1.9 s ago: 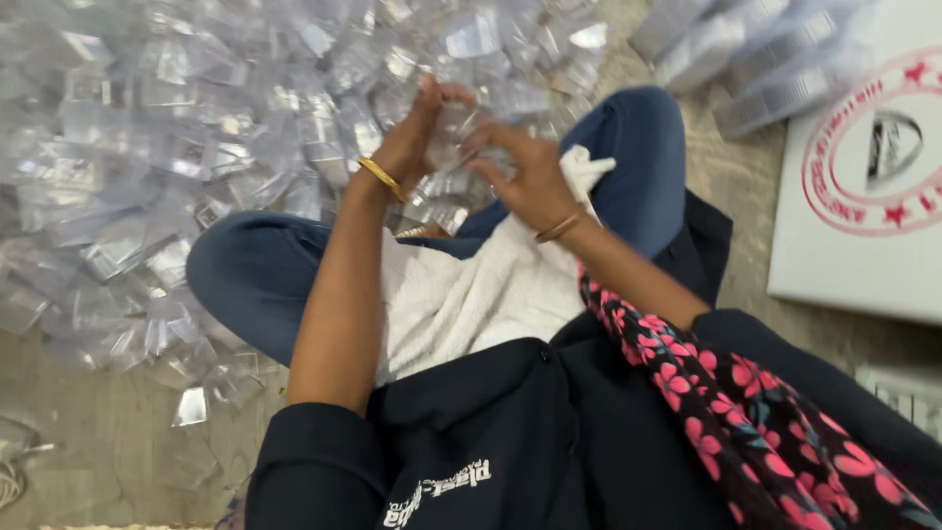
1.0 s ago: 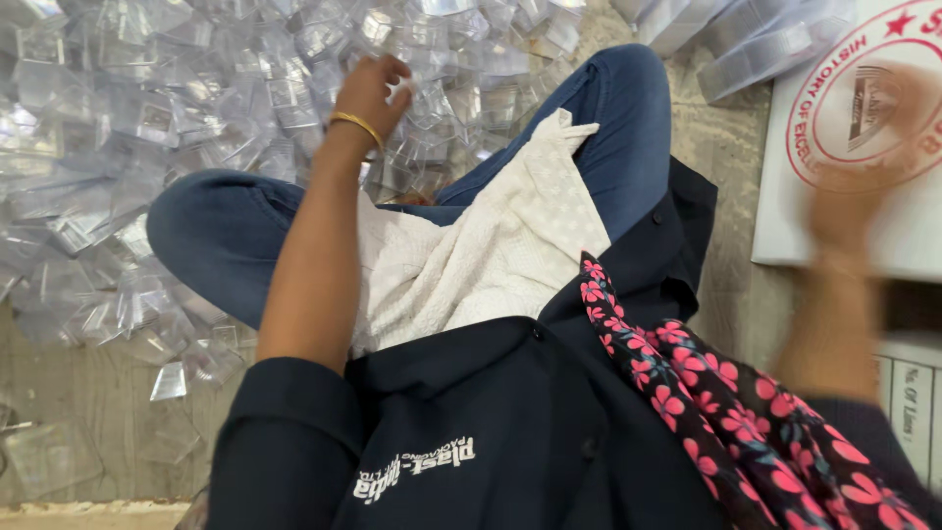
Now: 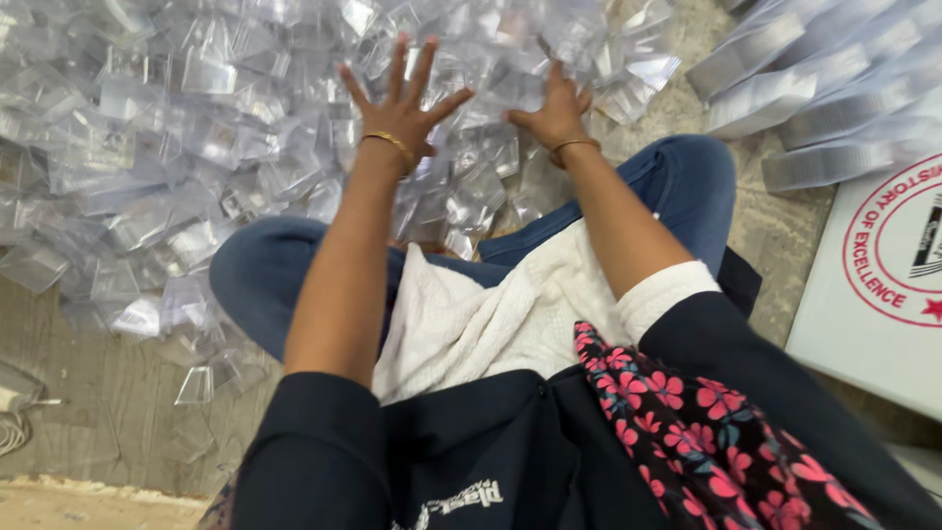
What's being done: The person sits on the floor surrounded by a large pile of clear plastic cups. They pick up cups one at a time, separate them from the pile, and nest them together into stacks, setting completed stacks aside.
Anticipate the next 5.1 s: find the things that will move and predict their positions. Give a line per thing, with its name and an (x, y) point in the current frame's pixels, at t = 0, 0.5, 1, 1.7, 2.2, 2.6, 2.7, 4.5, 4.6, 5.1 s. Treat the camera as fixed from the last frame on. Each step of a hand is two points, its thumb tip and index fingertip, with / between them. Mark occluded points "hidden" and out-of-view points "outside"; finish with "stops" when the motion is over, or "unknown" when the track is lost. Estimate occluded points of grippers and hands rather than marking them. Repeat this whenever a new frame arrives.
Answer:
short stack of clear plastic cups: hidden hidden hidden (477, 48) (482, 68) (478, 75) (476, 74) hidden hidden hidden
left hand: (431, 153)/(461, 90) (429, 142)/(417, 92) (443, 107)/(437, 68) (445, 68)/(451, 18) (470, 101)/(462, 42) (474, 101)/(477, 42) (468, 105)/(476, 40) (461, 206)/(445, 131) (459, 185)/(426, 113) (470, 111)/(465, 105)
right hand: (497, 116)/(553, 44) (669, 10)/(680, 1) outside (503, 105)/(493, 79) (515, 88)/(504, 59) (521, 89)/(511, 71) (526, 85)/(516, 69) unknown

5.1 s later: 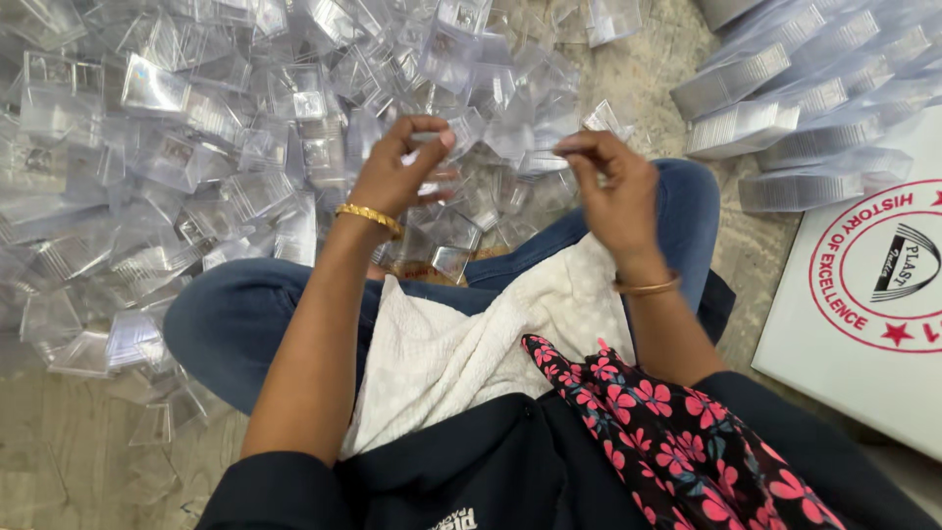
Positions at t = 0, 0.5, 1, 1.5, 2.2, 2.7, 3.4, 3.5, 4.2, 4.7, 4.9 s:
tall stack of clear plastic cups: (439, 155) (408, 142) (404, 138) (439, 157) (479, 177) (454, 137) (452, 149) stops
left hand: (451, 143)/(445, 131) (406, 104)/(410, 106) (408, 99)/(407, 101) (435, 120)/(452, 128) (467, 179)/(478, 143) (440, 143)/(449, 101) (443, 149)/(454, 113) (448, 154)/(464, 124) (442, 153)/(446, 115) (453, 162)/(463, 130) (448, 159)/(457, 129)
right hand: (562, 173)/(554, 161) (526, 140)/(517, 123) (528, 143)/(532, 125) (558, 148)/(565, 123) (504, 163)/(499, 149) (608, 133)/(611, 114) (574, 118)/(572, 115) (556, 130)/(553, 128) (576, 169)/(585, 171) (543, 208)/(559, 179) (556, 183)/(571, 151)

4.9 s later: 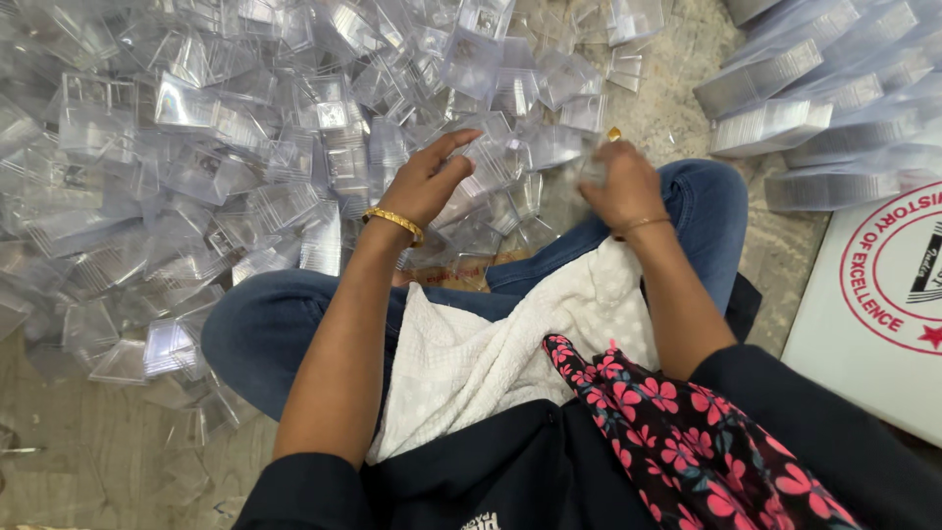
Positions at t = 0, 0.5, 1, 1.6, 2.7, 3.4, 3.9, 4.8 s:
tall stack of clear plastic cups: (480, 159) (479, 174) (456, 155) (450, 151) (475, 187) (472, 190) (423, 181) (451, 189)
small bunch of nested clear cups: (568, 79) (568, 79) (555, 76) (546, 101) hidden hidden hidden hidden
left hand: (471, 164)/(479, 133) (470, 166)/(485, 138) (443, 142)/(457, 114) (437, 135)/(448, 100) (484, 172)/(487, 131) (477, 164)/(482, 122) (412, 108)/(415, 100) (446, 141)/(443, 113)
right hand: (577, 185)/(592, 152) (531, 159)/(532, 148) (519, 88)/(520, 63) (567, 94)/(564, 85) (517, 167)/(508, 159) (525, 150)/(523, 142) (550, 159)/(553, 145) (504, 131)/(500, 117)

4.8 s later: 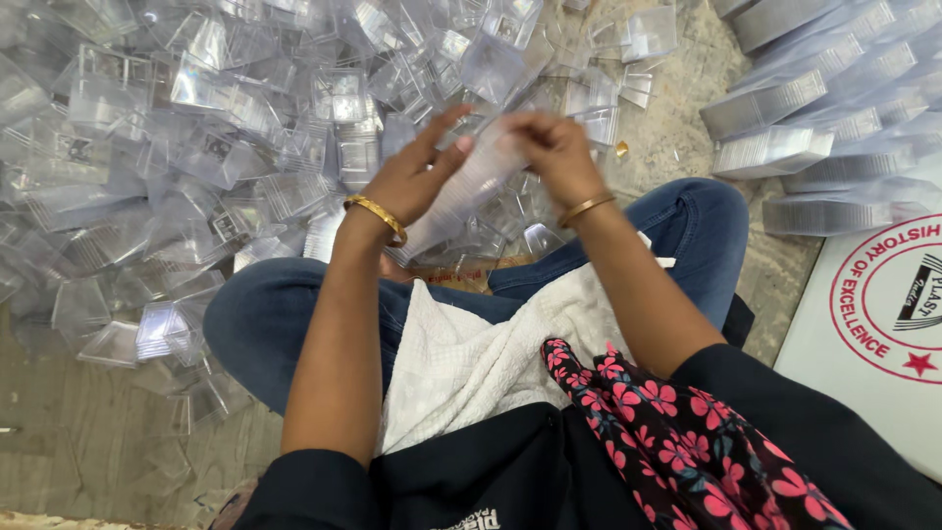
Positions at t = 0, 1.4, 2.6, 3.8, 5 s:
tall stack of clear plastic cups: (459, 188) (463, 197) (822, 203) (748, 156) hidden
left hand: (462, 139)/(459, 111) (459, 136)/(479, 127) (448, 169)/(448, 163) (446, 176)/(445, 162) (458, 181)/(455, 156)
right hand: (515, 135)/(512, 121) (522, 132)/(514, 126) (767, 201)/(850, 223) (805, 175)/(808, 181) (853, 76)/(831, 8)

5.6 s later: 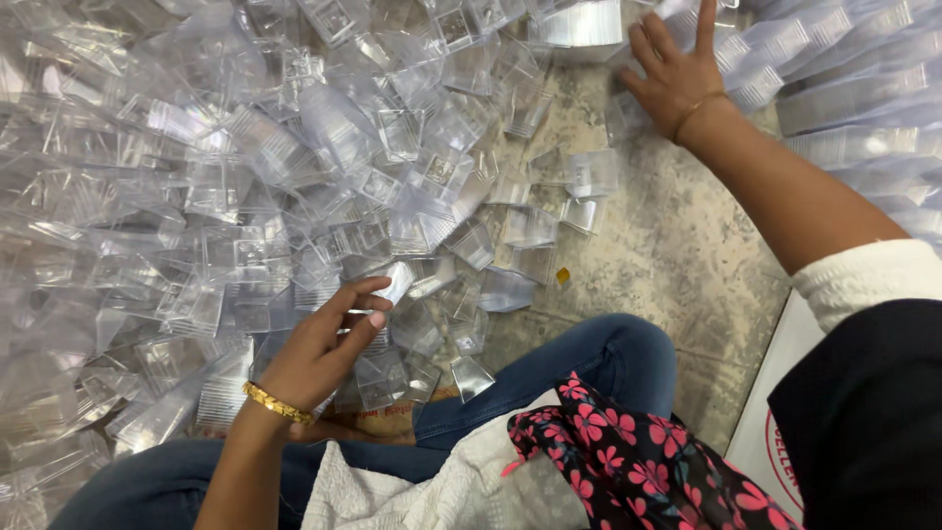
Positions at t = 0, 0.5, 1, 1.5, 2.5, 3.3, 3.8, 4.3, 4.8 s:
group of upright clear cup stacks: (714, 66) (788, 87) (839, 77) (848, 35) hidden hidden hidden hidden hidden
left hand: (379, 321)/(386, 284) (378, 326)/(384, 291) (374, 330)/(377, 295) (373, 331)/(379, 290) (393, 325)/(397, 281) (327, 262)/(336, 244) (304, 273)/(313, 256) (353, 333)/(333, 287) (254, 333)/(248, 291)
right hand: (639, 93)/(622, 69) (741, 138)/(715, 82) (777, 105)/(769, 41) (762, 72)/(776, 36) outside (572, 130)/(603, 81) (505, 210)/(518, 169) (442, 248)/(443, 223) (424, 313)/(421, 300)

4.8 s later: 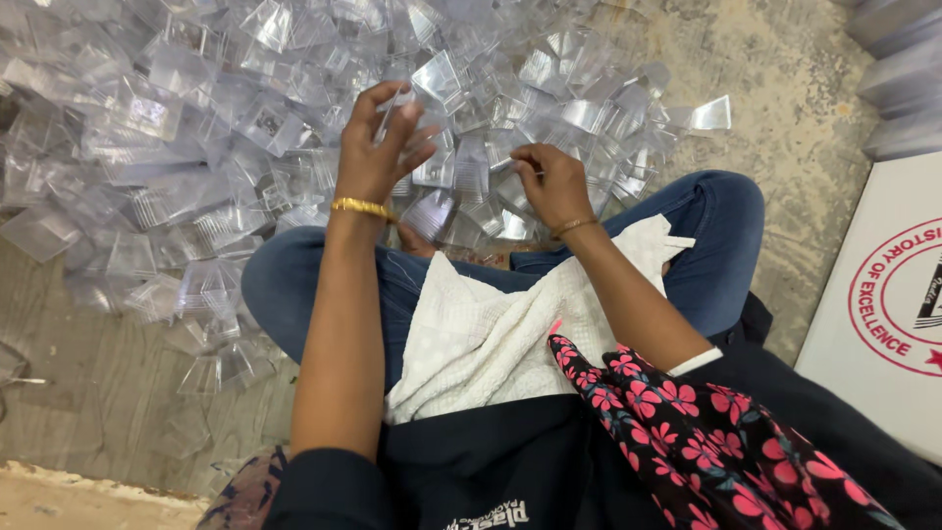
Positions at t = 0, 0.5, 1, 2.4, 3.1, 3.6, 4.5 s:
stack of clear plastic cups: (400, 130) (430, 160) (472, 194) (426, 156) (467, 180) (471, 175) (483, 160)
small bunch of nested clear cups: hidden (552, 133) (552, 133) (557, 149) (538, 164) hidden hidden
left hand: (410, 113)/(402, 92) (432, 113)/(438, 118) (475, 157)/(488, 166) (419, 112)/(421, 111) (474, 154)/(483, 143) (476, 155)/(494, 132) (471, 148)/(487, 126)
right hand: (520, 163)/(517, 154) (535, 199)/(532, 191) (508, 208)/(495, 198) (582, 146)/(581, 138) (559, 149)/(559, 144) (589, 133)/(580, 119) (558, 145)/(558, 129)

